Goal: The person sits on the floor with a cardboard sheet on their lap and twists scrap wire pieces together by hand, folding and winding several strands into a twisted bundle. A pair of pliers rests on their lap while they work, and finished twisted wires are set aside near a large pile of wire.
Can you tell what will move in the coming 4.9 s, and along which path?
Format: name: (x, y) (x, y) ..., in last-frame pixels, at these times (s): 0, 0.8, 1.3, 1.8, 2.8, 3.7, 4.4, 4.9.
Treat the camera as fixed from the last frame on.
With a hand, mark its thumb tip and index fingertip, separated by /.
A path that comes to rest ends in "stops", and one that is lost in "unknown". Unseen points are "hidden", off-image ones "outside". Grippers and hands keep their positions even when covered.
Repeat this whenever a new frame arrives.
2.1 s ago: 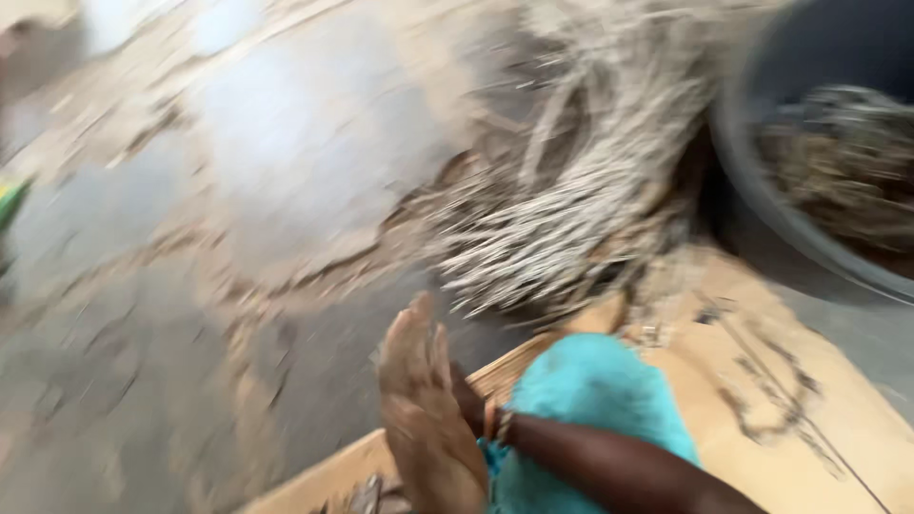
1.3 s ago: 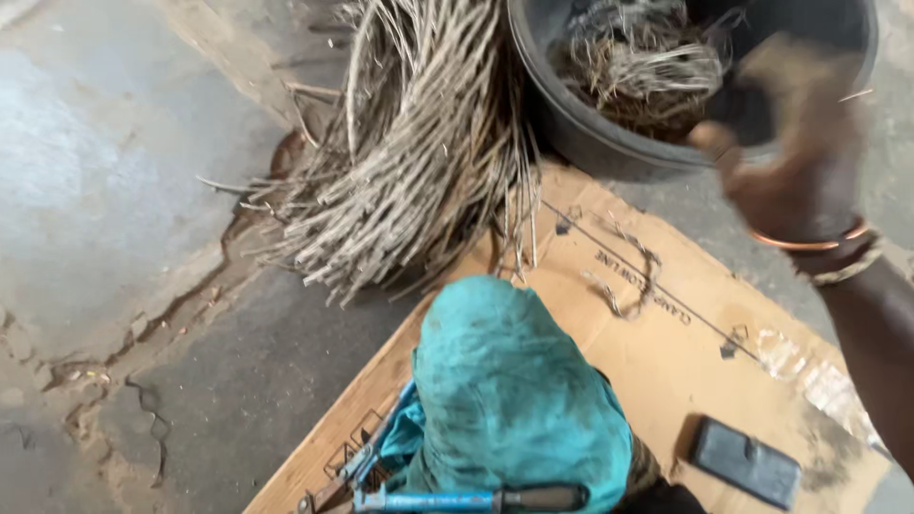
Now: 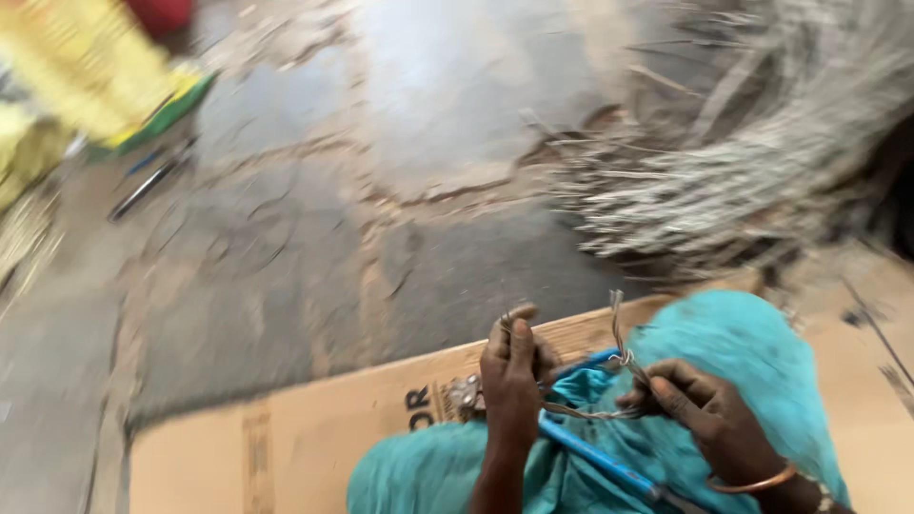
twisted multi-strand wire piece: (607, 414) (521, 416) (521, 389) (528, 379) (525, 355) (500, 348) (532, 343) (521, 362)
left hand: (519, 320)/(536, 309) (425, 310)/(447, 323) (435, 310)/(454, 312) (430, 315)/(452, 304) (491, 365)/(504, 341) (492, 357)/(496, 339) (498, 357)/(496, 321) (490, 340)/(489, 314)
right hand: (661, 378)/(635, 374) (562, 352)/(555, 390) (576, 320)/(562, 345) (591, 324)/(577, 321) (589, 325)/(571, 332) (531, 396)/(523, 351) (561, 378)/(539, 377) (561, 384)/(535, 397)

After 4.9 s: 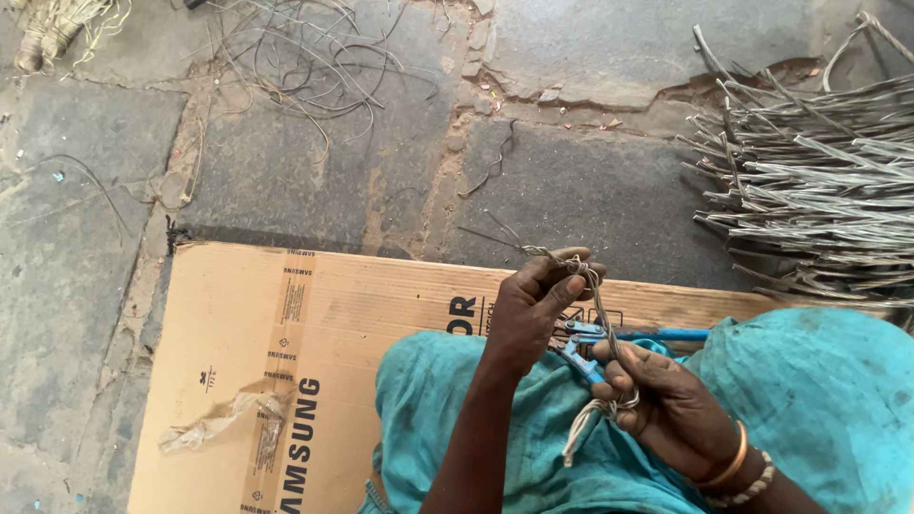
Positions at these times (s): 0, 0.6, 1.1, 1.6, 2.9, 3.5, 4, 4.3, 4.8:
twisted multi-strand wire piece: (601, 314) (609, 312) (598, 318) (605, 342) (590, 332) (581, 288) (587, 305) (587, 314) (595, 298)
left hand: (580, 280)/(585, 253) (582, 307)/(586, 280) (576, 314)/(586, 299) (568, 315)/(565, 307) (574, 328)/(577, 322) (573, 287)/(581, 281) (574, 291)/(590, 281) (567, 299)/(590, 297) (568, 298)/(585, 288)
right hand: (636, 350)/(599, 352) (624, 357)/(601, 351) (644, 354)/(636, 332) (643, 355)/(646, 329) (609, 366)/(589, 331) (614, 328)/(592, 292) (607, 332)/(607, 314) (602, 342)/(608, 324) (619, 315)/(612, 311)

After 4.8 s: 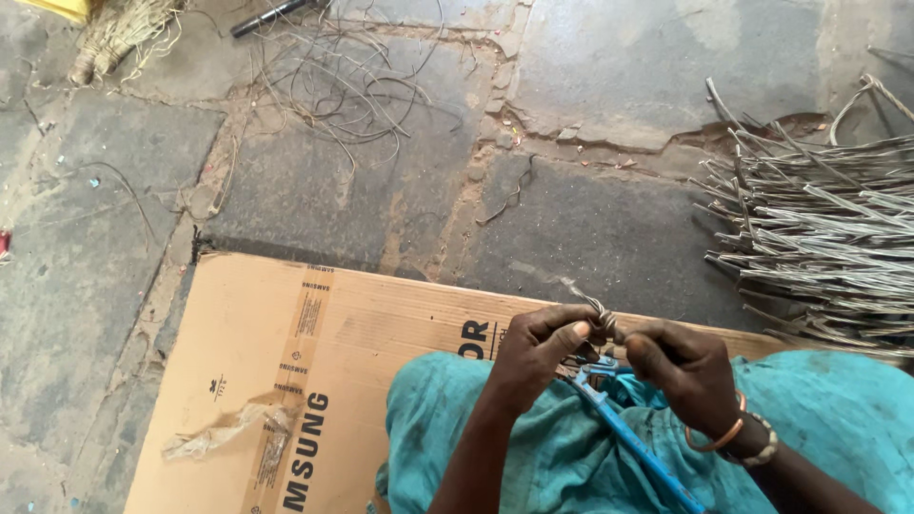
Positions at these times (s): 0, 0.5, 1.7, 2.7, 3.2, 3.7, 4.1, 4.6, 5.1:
twisted multi-strand wire piece: (608, 328) (623, 327) (627, 317) (612, 332) (605, 337) (591, 360) (603, 339) (616, 350) (560, 366)
left hand: (582, 327)/(599, 318) (610, 321)/(617, 322) (607, 320)/(602, 318) (624, 312)/(618, 275) (600, 312)/(601, 296) (578, 313)/(572, 291) (593, 318)/(589, 292) (612, 326)/(608, 319) (529, 332)/(544, 333)
right hand: (632, 347)/(624, 342) (647, 341)/(626, 361) (643, 332)/(646, 324) (626, 362)/(624, 356) (619, 357)/(613, 348) (617, 383)/(609, 363) (624, 361)/(621, 344) (636, 370)/(622, 386) (585, 395)/(585, 365)

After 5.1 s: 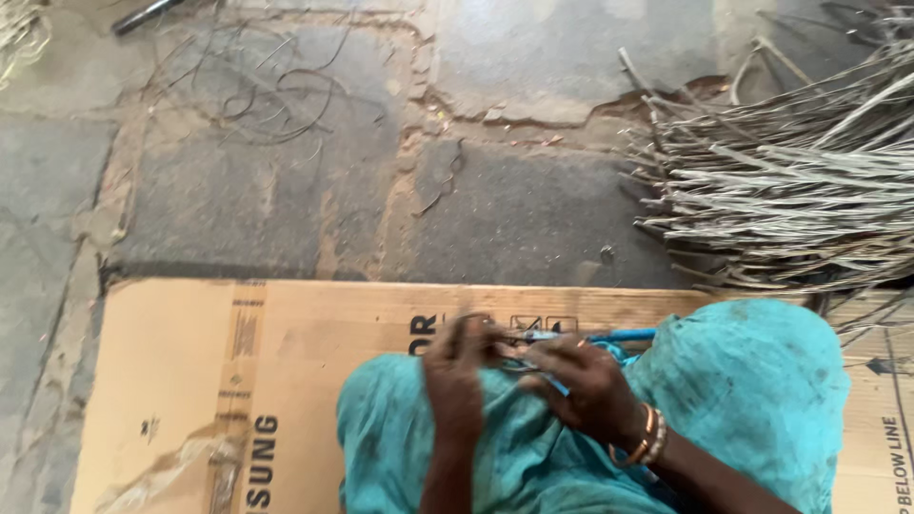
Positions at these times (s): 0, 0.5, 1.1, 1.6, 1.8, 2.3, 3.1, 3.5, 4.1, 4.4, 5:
twisted multi-strand wire piece: (507, 350) (460, 363) (489, 343) (529, 317) (556, 305) (556, 310) (566, 310) (582, 287) (567, 299) (594, 270) (584, 320)
small wire curl: (606, 253) (601, 249) (800, 270) hidden hidden hidden hidden hidden hidden hidden hidden
left hand: (473, 321)/(489, 319) (419, 338)/(430, 337) (441, 314)/(445, 313) (499, 308)/(515, 294) (547, 309)/(548, 291) (552, 301)/(562, 286) (573, 289)/(554, 277) (544, 296)/(540, 303) (557, 294)/(557, 297) (505, 267)/(512, 269) (578, 361)/(577, 370)
right hand: (534, 375)/(531, 346) (587, 249)/(586, 244) (803, 275)/(800, 246) (563, 333)/(557, 314) (582, 329)/(569, 312) (582, 325)/(569, 344) (577, 321)/(572, 302) (594, 294)/(578, 293) (577, 304)/(569, 296) (603, 272)/(581, 286) (604, 296)/(565, 302)

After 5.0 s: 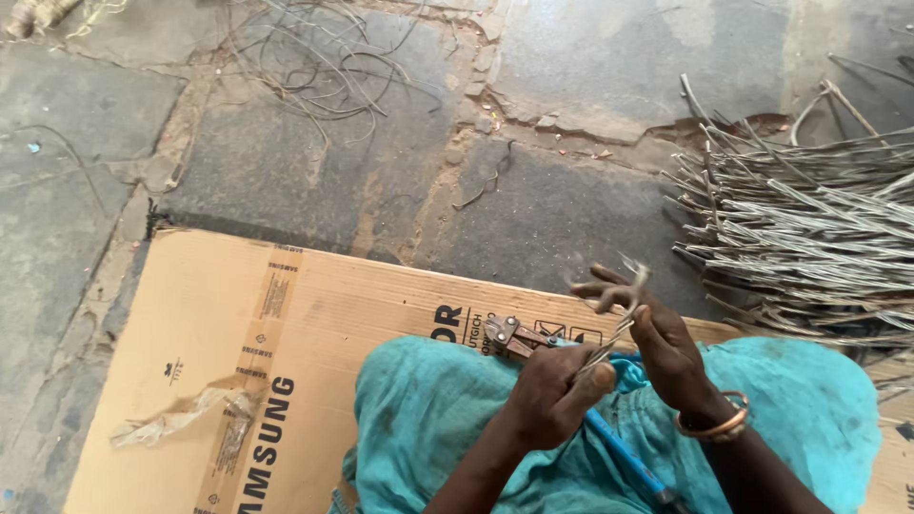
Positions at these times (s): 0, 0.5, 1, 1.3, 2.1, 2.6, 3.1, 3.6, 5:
twisted multi-strand wire piece: (617, 331) (568, 309) (620, 365) (598, 341) (560, 319) (542, 301) (519, 314) (515, 302) (507, 330)
single thin wire strand: hidden hidden hidden hidden hidden (596, 311) (570, 304) (594, 359) outside
left hand: (606, 370)/(601, 379) (557, 337)/(547, 341) (614, 425)/(585, 425) (565, 376)/(576, 421) (555, 348)/(561, 342) (529, 324)/(529, 311) (533, 325)/(552, 348) (526, 292)/(543, 321) (559, 324)/(576, 360)
right hand: (642, 310)/(599, 312) (639, 329)/(636, 308) (684, 289)/(671, 283) (619, 345)/(657, 295) (576, 367)/(573, 374) (623, 355)/(628, 366) (617, 333)/(608, 306) (611, 383)/(606, 371) outside

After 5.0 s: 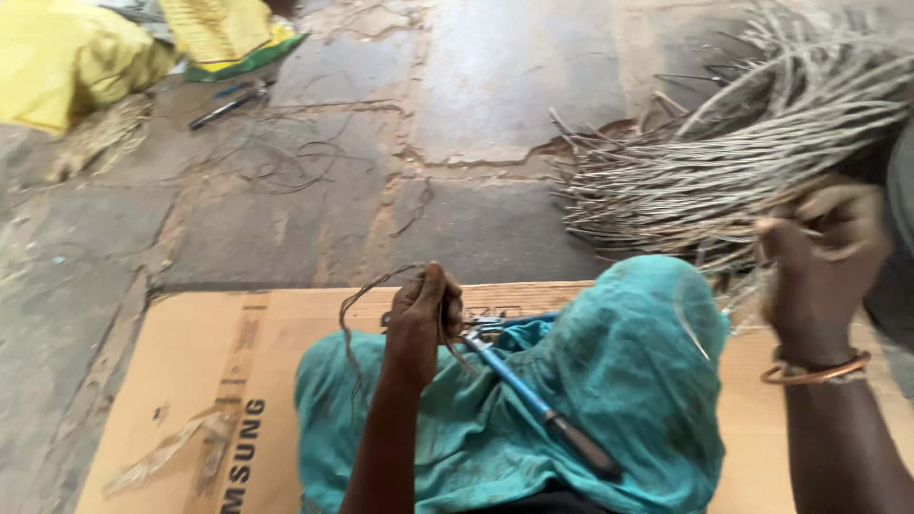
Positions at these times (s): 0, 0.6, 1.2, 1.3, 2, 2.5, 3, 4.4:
twisted multi-strand wire piece: (393, 276) (493, 245) (527, 273) (533, 269) (474, 242) (467, 247) (477, 262) (493, 265)
left hand: (432, 265)/(454, 293) (550, 298)/(543, 310) (511, 311)/(514, 325) (455, 289)/(474, 297) (469, 225)/(466, 221) (470, 241)/(462, 237) (490, 240)/(477, 240) (485, 240)/(479, 261)
right hand: (766, 211)/(789, 238) (757, 265)/(773, 257) (486, 229)/(469, 236) (502, 220)/(485, 227) (479, 248)/(476, 225) (488, 240)/(483, 235) (494, 249)/(492, 244) (498, 246)/(501, 244)

